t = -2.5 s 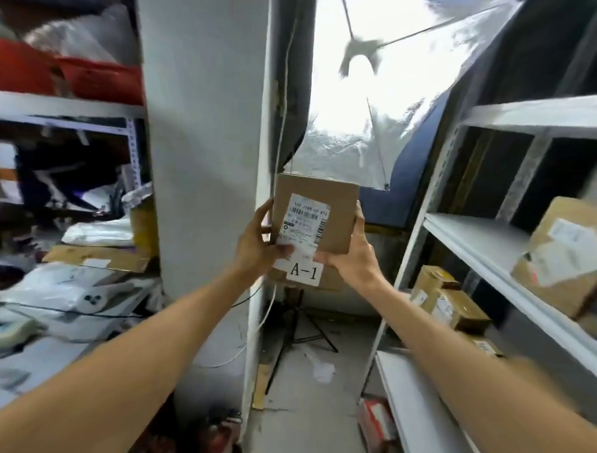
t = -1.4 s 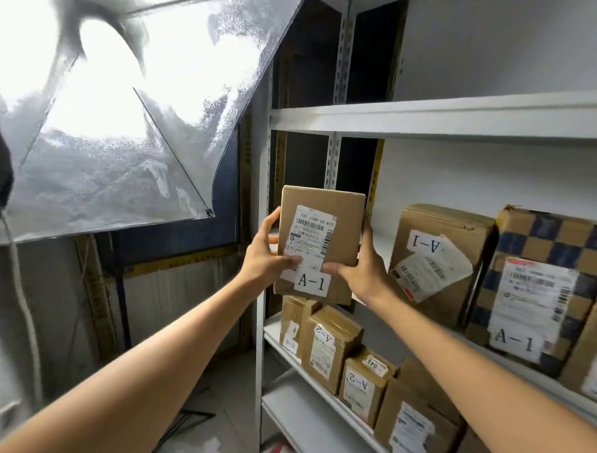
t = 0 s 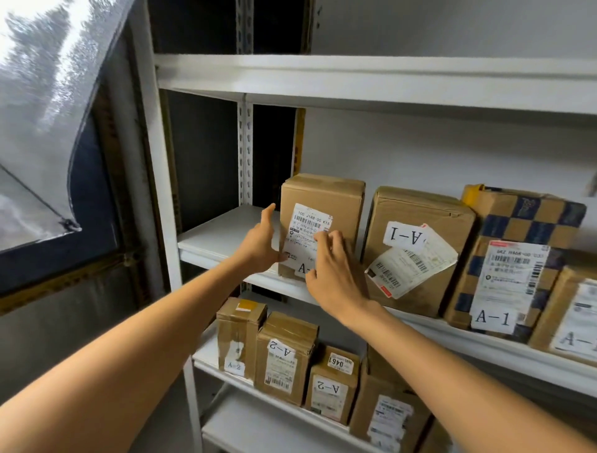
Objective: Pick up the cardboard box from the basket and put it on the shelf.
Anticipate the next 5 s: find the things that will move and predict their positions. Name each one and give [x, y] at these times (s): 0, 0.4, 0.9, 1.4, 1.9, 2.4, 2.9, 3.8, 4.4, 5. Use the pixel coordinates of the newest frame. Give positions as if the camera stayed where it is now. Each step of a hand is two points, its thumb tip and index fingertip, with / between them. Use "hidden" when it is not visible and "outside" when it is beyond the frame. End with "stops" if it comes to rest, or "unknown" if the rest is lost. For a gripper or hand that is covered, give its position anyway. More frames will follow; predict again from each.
left hand: [286, 257]/[273, 203] [190, 310]/[187, 279] unknown
right hand: [313, 267]/[315, 240] [235, 305]/[230, 284] outside unknown

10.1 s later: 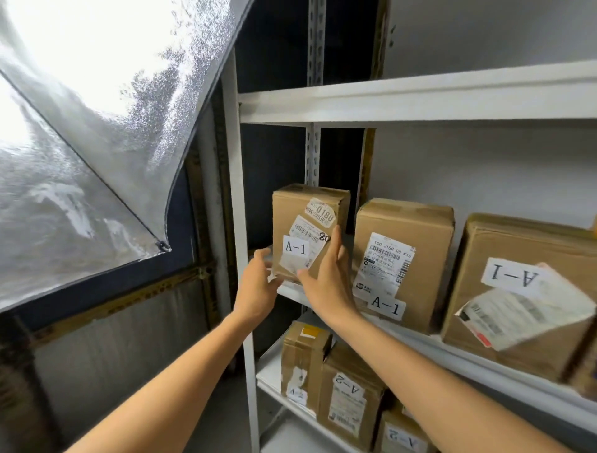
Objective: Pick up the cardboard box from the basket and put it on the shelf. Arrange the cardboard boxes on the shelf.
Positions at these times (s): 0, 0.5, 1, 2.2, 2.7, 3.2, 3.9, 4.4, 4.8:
cardboard box with 0180 sticker: [308, 234] [297, 243] stops
left hand: [282, 277]/[272, 250] [436, 364]/[423, 323] outside unknown
right hand: [298, 267]/[338, 221] [478, 367]/[481, 318] outside unknown

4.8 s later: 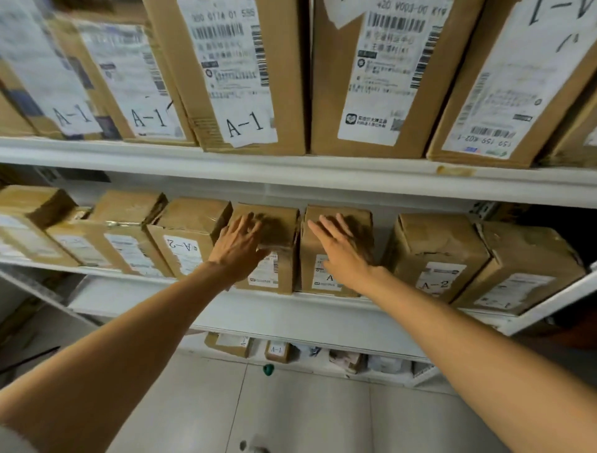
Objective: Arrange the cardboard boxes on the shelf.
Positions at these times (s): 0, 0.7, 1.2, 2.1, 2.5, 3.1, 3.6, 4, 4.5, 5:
small cardboard box with 0461 sticker: [77, 237] [77, 237] [77, 237] [77, 237] [77, 237] [77, 237] [77, 237] [81, 237] [101, 238] [103, 243]
cardboard box with loose top flap: [128, 233] [128, 233] [128, 233] [128, 233] [142, 230] [156, 233] [163, 230] stops
cardboard box with upside-down A-2 tag: [189, 237] [189, 237] [189, 237] [189, 237] [203, 241] [211, 241] stops
tape-covered cardboard box with torn A-2 tag: [264, 248] [271, 246] [288, 244] [294, 249] stops
plain cardboard box labeled A-2: [336, 250] [339, 251] [355, 251] stops
left hand: [271, 247]/[267, 214] [272, 241]/[279, 217] [289, 238]/[301, 218] [126, 239]/[129, 209] [136, 242]/[146, 200] [134, 238]/[140, 194] outside/[3, 192] [14, 219]/[27, 192] [33, 217]/[45, 193] outside
right hand: [331, 254]/[311, 215] [355, 254]/[314, 220] [373, 255]/[332, 219] [178, 246]/[178, 210] [197, 246]/[173, 202] [156, 235]/[162, 198] [48, 230]/[39, 208] [64, 237]/[48, 215] [84, 237]/[69, 214] [12, 230]/[14, 192]

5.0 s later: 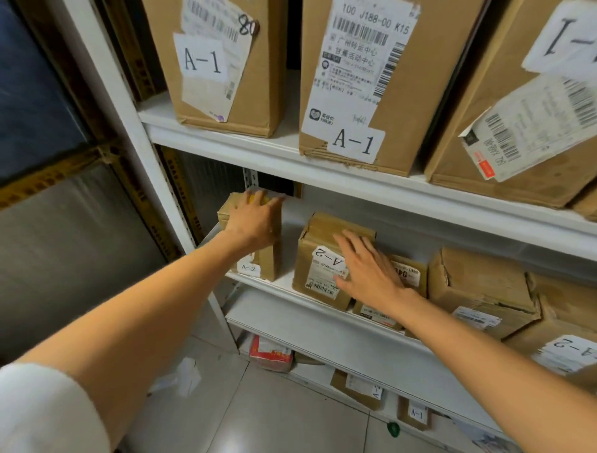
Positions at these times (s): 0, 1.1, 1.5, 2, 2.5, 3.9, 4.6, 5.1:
narrow cardboard box with yellow sticker: [250, 235] [275, 242] [279, 243] [279, 243] [279, 243] hidden hidden hidden
left hand: [278, 235]/[283, 193] [295, 244]/[303, 211] [374, 292]/[367, 257] outside/[593, 294] outside unknown
right hand: [332, 273]/[335, 228] [345, 272]/[339, 239] [405, 324]/[405, 278] outside unknown

